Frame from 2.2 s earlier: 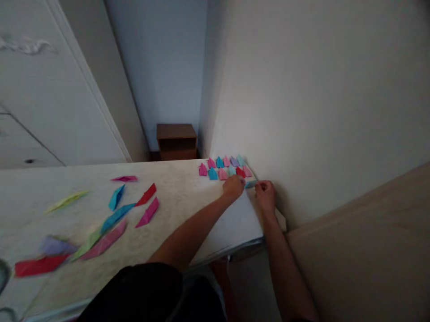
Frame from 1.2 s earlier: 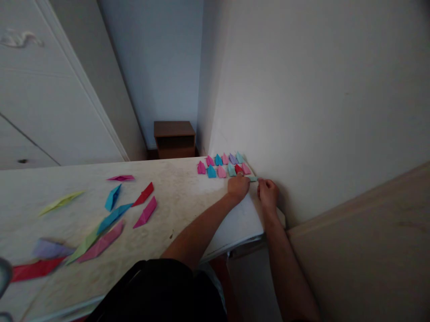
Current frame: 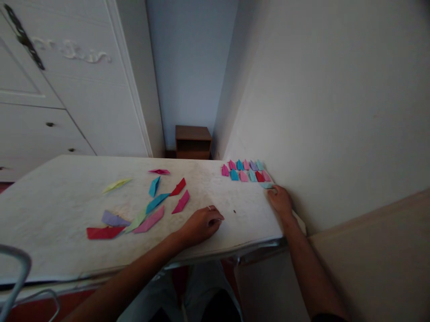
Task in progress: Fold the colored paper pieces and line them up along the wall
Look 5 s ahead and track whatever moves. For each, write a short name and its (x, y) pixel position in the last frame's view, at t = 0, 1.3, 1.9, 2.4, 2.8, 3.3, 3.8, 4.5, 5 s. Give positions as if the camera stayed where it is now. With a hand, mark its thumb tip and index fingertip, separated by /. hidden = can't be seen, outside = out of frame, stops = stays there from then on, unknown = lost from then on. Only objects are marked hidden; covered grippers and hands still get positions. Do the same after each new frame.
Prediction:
magenta paper boat: (182, 203) (182, 206) (245, 190) (251, 189) stops
red paper boat: (105, 233) (105, 233) (105, 233) (105, 233) (105, 233) (105, 233) (105, 233) (96, 245) (159, 229)
left hand: (219, 223)/(225, 223) (211, 224)/(210, 230) (211, 223)/(212, 227) (210, 223)/(212, 226) (211, 223)/(211, 228) (210, 222)/(212, 227) (191, 219)/(193, 224) (89, 253)/(81, 253) (142, 234)/(150, 226)
right hand: (270, 191)/(270, 186) (182, 201)/(189, 194) (250, 186)/(253, 188) (259, 191)/(257, 185) (245, 197)/(246, 188) (248, 197)/(246, 191) (214, 217)/(222, 225) (218, 221)/(221, 224) (218, 218)/(221, 225)

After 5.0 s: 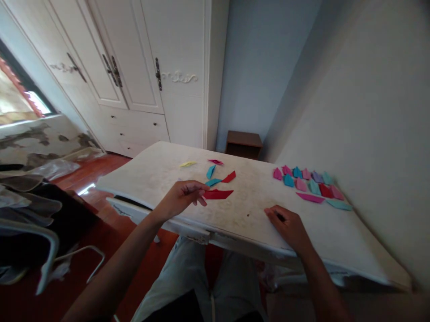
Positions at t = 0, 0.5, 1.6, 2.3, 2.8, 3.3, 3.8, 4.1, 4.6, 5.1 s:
red paper boat: (218, 194) (295, 197) (285, 190) stops
red paper boat: (229, 178) (229, 178) (229, 178) (229, 178) (229, 178) (231, 181) (251, 192) (288, 206) (342, 213) (343, 213)
left hand: (207, 192)/(210, 191) (281, 190)/(280, 191) (283, 193)/(280, 184) (242, 214)/(237, 215) (235, 207)/(228, 209) (235, 206)/(228, 209) (235, 204)/(227, 208) stops
right hand: (266, 210)/(267, 219) (264, 211)/(267, 220) (303, 209)/(304, 220) (298, 209)/(301, 220) (240, 182)/(238, 172) (236, 181)/(233, 180) (259, 196)/(259, 192) (301, 206)/(302, 203) (355, 211)/(355, 210) (338, 219)/(337, 213)

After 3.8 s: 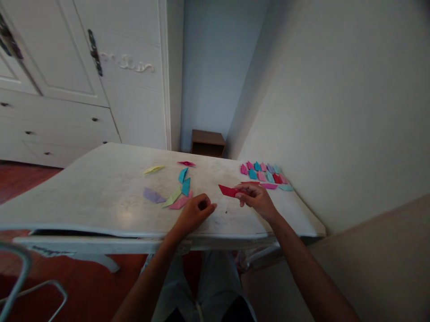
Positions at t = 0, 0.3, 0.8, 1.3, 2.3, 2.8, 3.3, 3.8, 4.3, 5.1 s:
red paper boat: (228, 191) (258, 197) (289, 194) (290, 194) (293, 195) stops
lavender paper boat: (154, 196) (154, 196) (154, 196) (154, 196) (152, 197) (151, 197) (149, 197) (206, 195) (279, 194) (278, 196)
left hand: (215, 205)/(207, 211) (216, 204)/(207, 210) (217, 204)/(207, 210) (217, 203)/(207, 210) (168, 193)/(164, 196) (150, 198)/(145, 192) (144, 194)/(139, 189) (198, 194)/(195, 193) (274, 191)/(269, 191) (272, 199)/(270, 197)
right hand: (236, 194)/(234, 189) (267, 196)/(266, 193) (296, 191)/(295, 190) (287, 200)/(286, 195) (253, 204)/(249, 202) (253, 206)/(251, 204) (253, 207)/(251, 205) (252, 206)/(248, 205) (250, 212)/(244, 211) (252, 210)/(248, 213)

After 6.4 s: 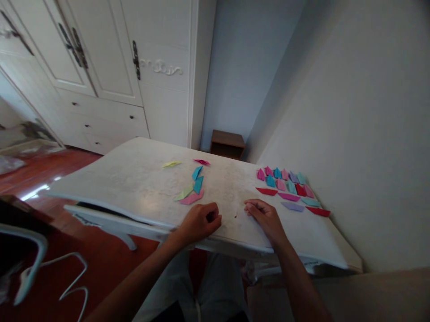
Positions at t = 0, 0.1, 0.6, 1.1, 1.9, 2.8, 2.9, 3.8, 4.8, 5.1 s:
light pink paper boat: (193, 198) (193, 198) (193, 202) (212, 194) (224, 207) (268, 201) (268, 202) (267, 197) stops
light green paper boat: (184, 193) (184, 193) (184, 193) (184, 193) (184, 193) (184, 193) (184, 193) (184, 193) (181, 193) (211, 205)
left hand: (218, 217)/(213, 221) (218, 222)/(213, 226) (220, 226)/(214, 230) (214, 206)/(205, 215) (215, 202)/(210, 210) (217, 202)/(214, 208) (217, 202)/(214, 208) (215, 202)/(213, 208) (177, 195)/(175, 193) (200, 204)/(200, 196)
right hand: (247, 204)/(244, 203) (231, 200)/(229, 196) (199, 197)/(204, 194) (225, 194)/(229, 197) (237, 205)/(237, 206) (280, 199)/(283, 198) (279, 200)/(281, 197) (260, 209)/(259, 198) (258, 214)/(256, 211) (259, 213)/(256, 210)

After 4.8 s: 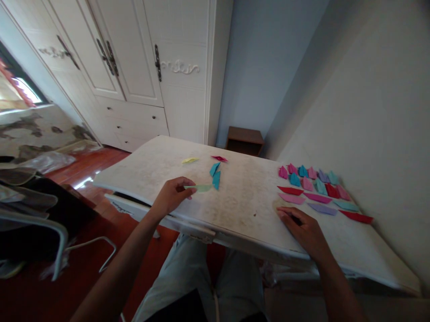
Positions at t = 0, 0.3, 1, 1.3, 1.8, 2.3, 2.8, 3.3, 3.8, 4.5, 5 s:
light green paper boat: (200, 188) (230, 200) (283, 210) (311, 216) (351, 227) (368, 226) (368, 224) (362, 226) stops
blue paper boat: (216, 181) (216, 181) (216, 181) (216, 181) (216, 181) (216, 181) (216, 181) (216, 181) (219, 181) (233, 194) (234, 195)
left hand: (196, 189)/(195, 188) (219, 198)/(219, 191) (274, 209)/(266, 206) (299, 215)/(298, 213) (334, 222)/(336, 226) (353, 227)/(352, 223) (306, 228)/(313, 231) (242, 213)/(245, 216) (238, 212)/(238, 218) (231, 190)/(231, 193) (234, 197)/(233, 190)
right hand: (280, 213)/(277, 210) (281, 213)/(277, 210) (301, 216)/(294, 218) (336, 216)/(327, 224) (361, 237)/(361, 229) (348, 235)/(353, 226) (338, 223)/(349, 219) (263, 191)/(263, 184) (215, 188)/(218, 182) (245, 200)/(239, 196) (245, 197)/(245, 196)

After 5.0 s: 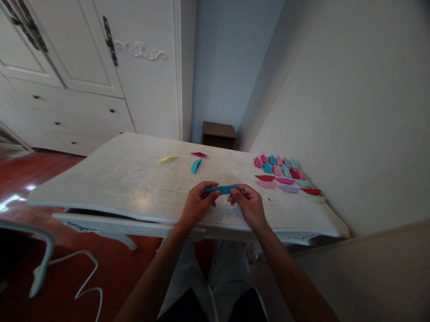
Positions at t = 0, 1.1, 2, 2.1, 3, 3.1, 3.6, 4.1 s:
blue paper boat: (221, 190) (295, 199) (294, 198) (304, 200) stops
blue paper boat: (196, 165) (196, 165) (196, 165) (196, 165) (203, 167) (204, 170) (247, 204) (265, 199)
left hand: (221, 192)/(218, 185) (222, 191)/(218, 192) (222, 191)/(218, 192) (223, 191)/(218, 193) (197, 170)/(199, 169) (200, 169)/(201, 169) (238, 199)/(238, 196) (260, 199)/(256, 196)
right hand: (232, 190)/(230, 189) (303, 199)/(306, 201) (291, 203)/(289, 197) (286, 204)/(282, 201) (264, 202)/(260, 207) (264, 202)/(260, 207) (264, 203)/(258, 206) (274, 199)/(274, 210)

